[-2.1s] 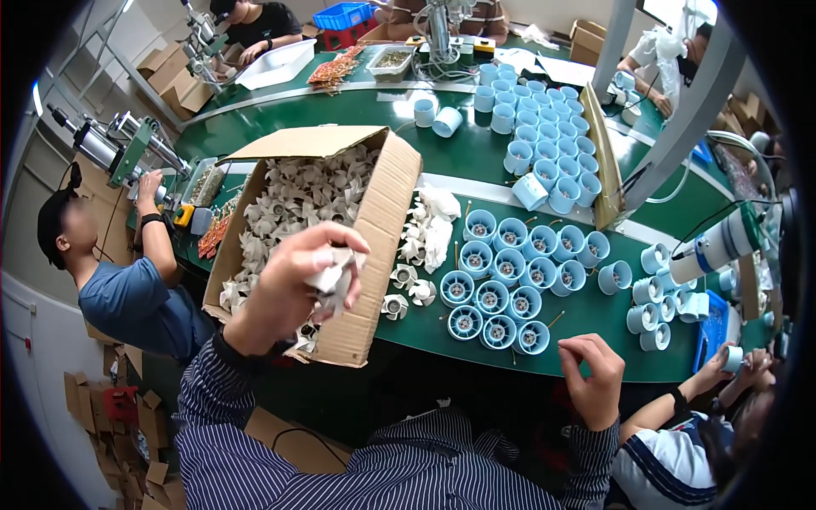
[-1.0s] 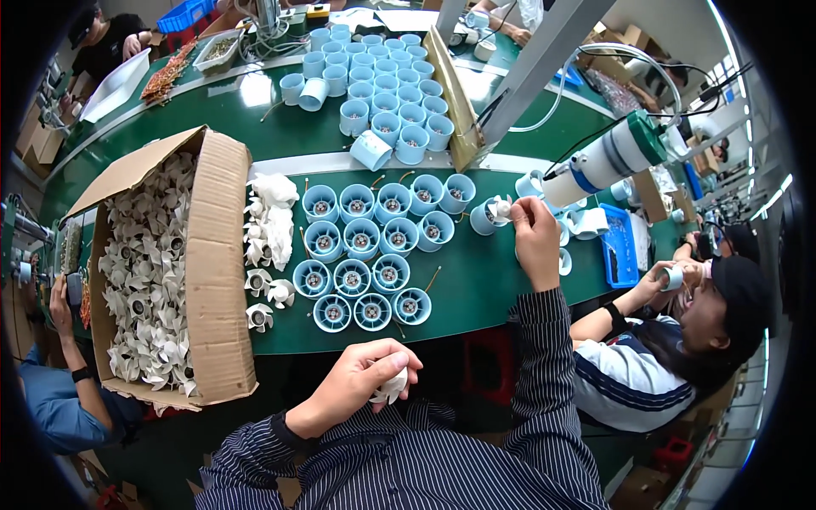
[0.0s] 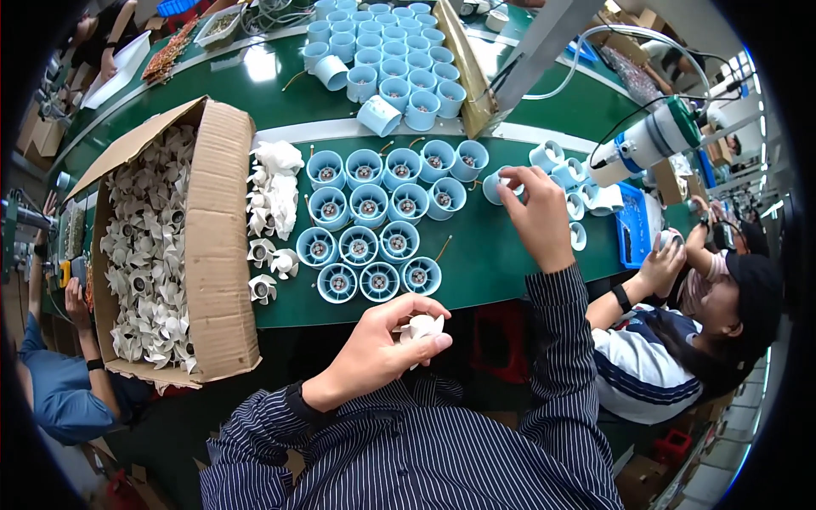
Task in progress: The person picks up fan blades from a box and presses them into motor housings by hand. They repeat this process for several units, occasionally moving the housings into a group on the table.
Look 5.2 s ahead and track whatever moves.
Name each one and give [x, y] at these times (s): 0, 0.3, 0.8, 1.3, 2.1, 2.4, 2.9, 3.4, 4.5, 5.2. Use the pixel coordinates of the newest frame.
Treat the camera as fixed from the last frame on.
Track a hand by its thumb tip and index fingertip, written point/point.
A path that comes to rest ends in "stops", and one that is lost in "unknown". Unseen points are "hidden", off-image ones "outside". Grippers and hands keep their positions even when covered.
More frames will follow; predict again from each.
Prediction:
handful of white fan blades: [421, 333] [403, 316] [413, 339] [406, 334] [384, 324] [386, 326] [399, 308] [395, 322] hidden hidden
white fan blade: [423, 329] [415, 308] [488, 212] [452, 197] stops
white fan blade: hidden hidden hidden hidden hidden hidden [396, 311] [478, 154] [456, 160] hidden
white fan blade: hidden hidden hidden hidden hidden hidden hidden [395, 322] [384, 278] [444, 159]
left hand: [444, 340]/[443, 313] [441, 322]/[429, 276] [439, 360]/[441, 322] [429, 354]/[434, 314] [380, 269]/[419, 276] [373, 262]/[420, 286] [431, 310]/[409, 260] [419, 339]/[420, 287] [389, 275]/[381, 236] [354, 325]/[355, 318]
right hand: [501, 191]/[504, 182] [438, 301]/[437, 289] [493, 218]/[481, 219] [466, 188]/[471, 187] [452, 191]/[458, 189] [450, 193]/[457, 189] [423, 303]/[421, 291] [494, 147]/[498, 148] [404, 283]/[399, 265] [458, 151]/[463, 149]

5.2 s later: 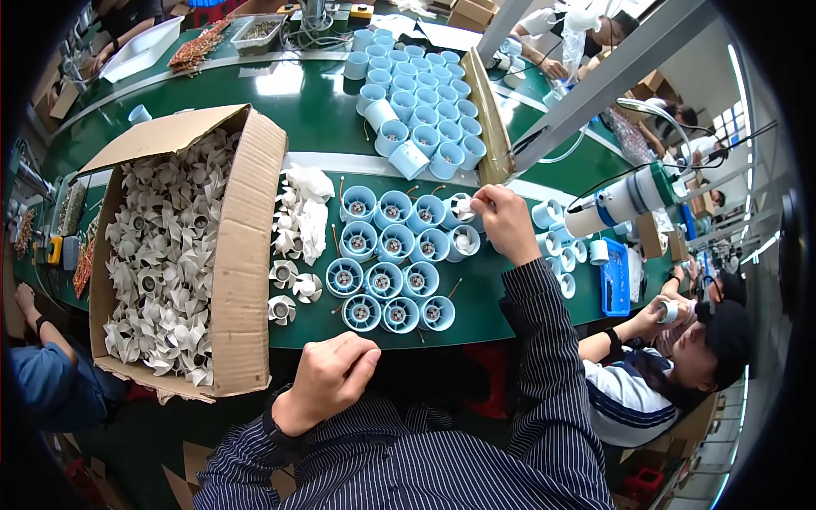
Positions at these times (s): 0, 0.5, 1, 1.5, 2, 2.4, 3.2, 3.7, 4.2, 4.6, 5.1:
white fan blade: [462, 207] [461, 206] [456, 207] [460, 212] [532, 217] hidden hidden hidden hidden hidden hidden
light blue motor housing: [463, 242] [463, 242] [463, 242] [465, 244] [527, 244] [525, 242] hidden hidden hidden hidden hidden
light blue motor housing: [456, 212] [456, 212] [456, 212] [456, 214] [524, 217] [527, 215] hidden hidden hidden hidden hidden
handful of white fan blades: hidden hidden hidden hidden hidden hidden hidden hidden [154, 253] [109, 230] [323, 361]
left hand: [376, 351]/[377, 345] [351, 340]/[348, 342] [350, 336]/[345, 342] [346, 335]/[343, 339] [348, 334]/[345, 338] [349, 345]/[347, 344] [152, 275]/[133, 242] [169, 265]/[149, 238] [165, 259]/[152, 242] [127, 233]/[135, 233] [318, 329]/[353, 310]
right hand: [475, 201]/[480, 200] [473, 200]/[475, 198] [462, 207]/[466, 203] [480, 230]/[471, 219] [539, 233]/[537, 224] [521, 239]/[521, 216] [475, 304]/[469, 287] [462, 311]/[458, 303] [462, 314]/[459, 307] [469, 313]/[465, 308] [407, 353]/[402, 343]

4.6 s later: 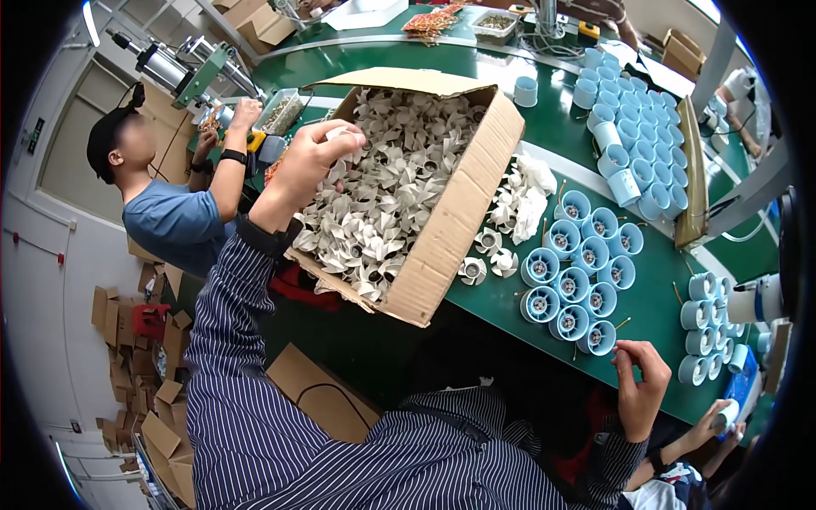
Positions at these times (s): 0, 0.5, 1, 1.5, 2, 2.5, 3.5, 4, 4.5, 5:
handful of white fan blades: [339, 138] [507, 315] [533, 338] [513, 360] [520, 373] [524, 369] [515, 364] [513, 366] [513, 363] [493, 359]
white fan blade: hidden hidden [562, 329] [635, 333] [599, 340] [599, 342] hidden hidden hidden hidden
white fan blade: hidden hidden hidden [543, 350] [546, 362] [552, 359] [577, 324] [567, 323] stops
white fan blade: hidden hidden hidden hidden hidden hidden hidden hidden [531, 349] [543, 307]
left hand: [358, 146]/[363, 150] [523, 283]/[550, 287] [542, 293]/[575, 305] [525, 325]/[556, 348] [538, 345]/[559, 366] [540, 337]/[566, 358] [535, 349]/[539, 361] [537, 337]/[545, 354] [532, 333]/[552, 349] [511, 315]/[525, 348]
right hand: [622, 352]/[621, 345] [566, 351]/[570, 338] [566, 352]/[573, 343] [640, 336]/[632, 336] [611, 343]/[616, 346] [603, 346]/[609, 341] [592, 329]/[596, 323] [578, 327]/[581, 325] [549, 358]/[549, 344] [560, 312]/[564, 307]

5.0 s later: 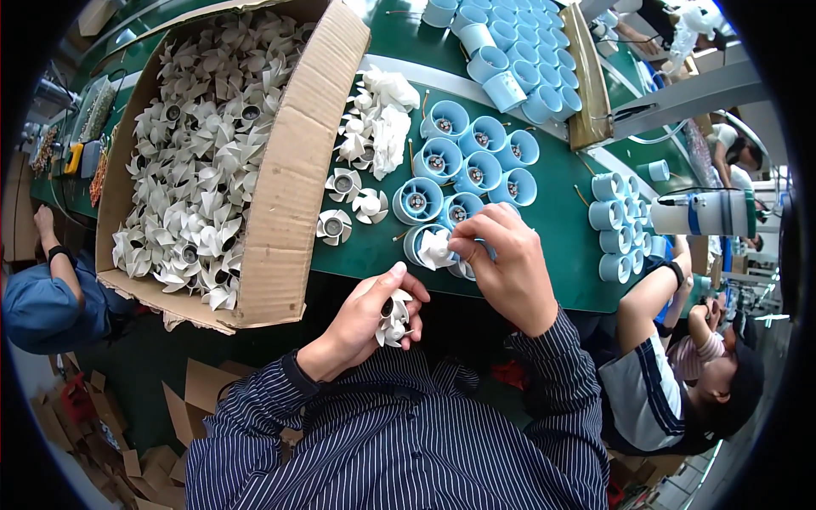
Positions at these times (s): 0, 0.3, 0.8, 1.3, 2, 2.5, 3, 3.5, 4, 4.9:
handful of white fan blades: [394, 319] [397, 315] [408, 326] [417, 332] [434, 320] [439, 308] [426, 302] [404, 310] [401, 292] hidden
white fan blade: hidden hidden [425, 295] [475, 266] [503, 224] stops
white fan blade: hidden hidden hidden hidden hidden [437, 303] [468, 308] [465, 217] [468, 213] [472, 226]
white fan blade: hidden hidden hidden hidden hidden hidden hidden [404, 310] [402, 292] [418, 279]
left hand: [396, 264]/[425, 294] [396, 265]/[424, 292] [435, 302]/[450, 291] [441, 278]/[471, 303] [448, 313]/[456, 309] [461, 323]/[467, 282] [449, 308]/[464, 285] [414, 278]/[441, 291] [390, 256]/[436, 279] [438, 284]/[417, 211]
right hand: [457, 247]/[461, 241] [446, 244]/[451, 239] [456, 308]/[451, 291] [495, 269]/[500, 262] [516, 218]/[519, 216] [498, 260]/[497, 248] [490, 315]/[483, 303] [486, 208]/[491, 202] [472, 212]/[475, 206] [430, 281]/[435, 267]

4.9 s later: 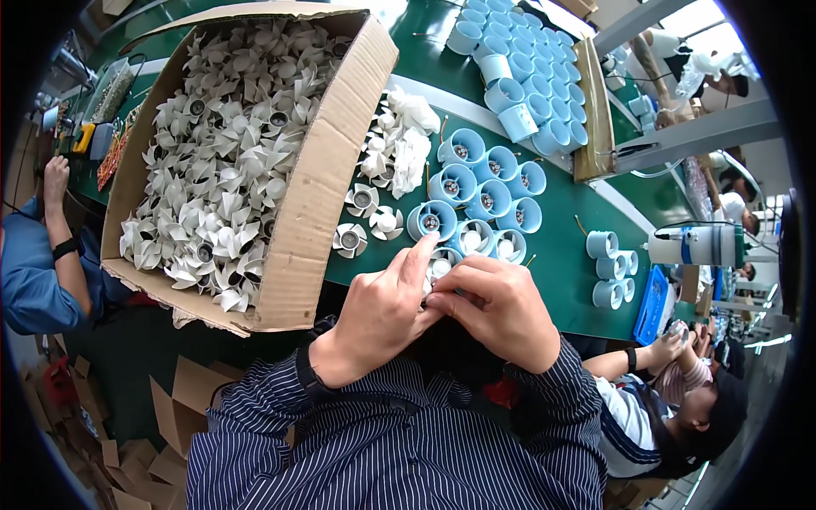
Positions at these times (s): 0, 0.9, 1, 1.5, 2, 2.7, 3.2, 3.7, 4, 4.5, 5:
white fan blade: [483, 284] [483, 284] [483, 284] [483, 284] [560, 295] [594, 295] [594, 295] [594, 295] [594, 295] [615, 285] hidden
white fan blade: [440, 268] [440, 268] [440, 268] [440, 268] [540, 288] [588, 277] [588, 277] [588, 277] [588, 277] [601, 272] hidden
white fan blade: [507, 249] hidden hidden hidden [581, 253] [597, 251] [597, 251] [597, 251] [597, 251] hidden hidden
white fan blade: [472, 240] [472, 240] [472, 240] [472, 240] [544, 261] hidden hidden hidden hidden hidden hidden
white fan blade: [426, 296] [435, 224] [433, 223] [457, 244] [527, 251] [567, 246] [567, 246] [567, 246] [567, 246] hidden hidden
group of six light blue motor housings: [473, 256] [473, 256] [473, 256] [490, 272] [558, 274] [592, 270] [592, 270] [592, 270] [594, 272] [610, 267] [615, 265]
light blue motor housing: [520, 215] [520, 215] [520, 215] [520, 215] [520, 215] [552, 193] [533, 206] [513, 233] [514, 223] stops
left hand: [445, 301]/[431, 232] [446, 294]/[420, 206] [445, 294]/[420, 204] [457, 309]/[457, 220] [520, 305]/[538, 237] [547, 228]/[559, 202] [533, 226]/[531, 219] [513, 261]/[517, 242] [558, 288]/[574, 233] [581, 281]/[596, 224] [563, 324]/[580, 280]
right hand: [440, 298]/[446, 285] [442, 223]/[448, 218] [443, 226]/[447, 214] [490, 316]/[527, 255] [545, 302]/[575, 263] [569, 319]/[580, 312] [577, 297]/[593, 290] [579, 302]/[591, 301] [569, 302]/[584, 316] [586, 288]/[600, 302] [594, 311]/[592, 313]

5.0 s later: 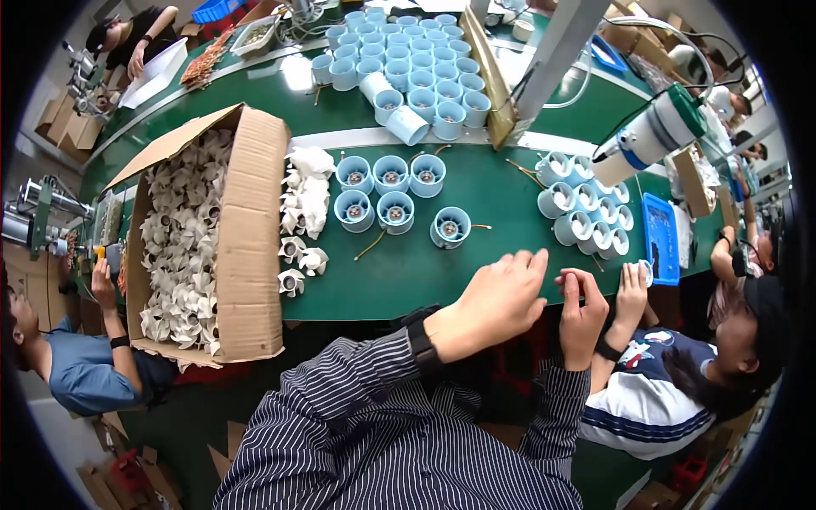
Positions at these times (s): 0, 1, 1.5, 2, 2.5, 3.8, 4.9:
handful of white fan blades: hidden [187, 174] [196, 152] [189, 159] [181, 165] [162, 209] [348, 229]
left hand: [537, 300]/[539, 248] [196, 189]/[182, 165] [208, 157]/[196, 131] [202, 166]/[192, 141] [193, 172]/[180, 146] [151, 191]/[160, 168] [317, 207]/[356, 202]
right hand: [574, 275]/[575, 278] [472, 270]/[481, 269] unknown

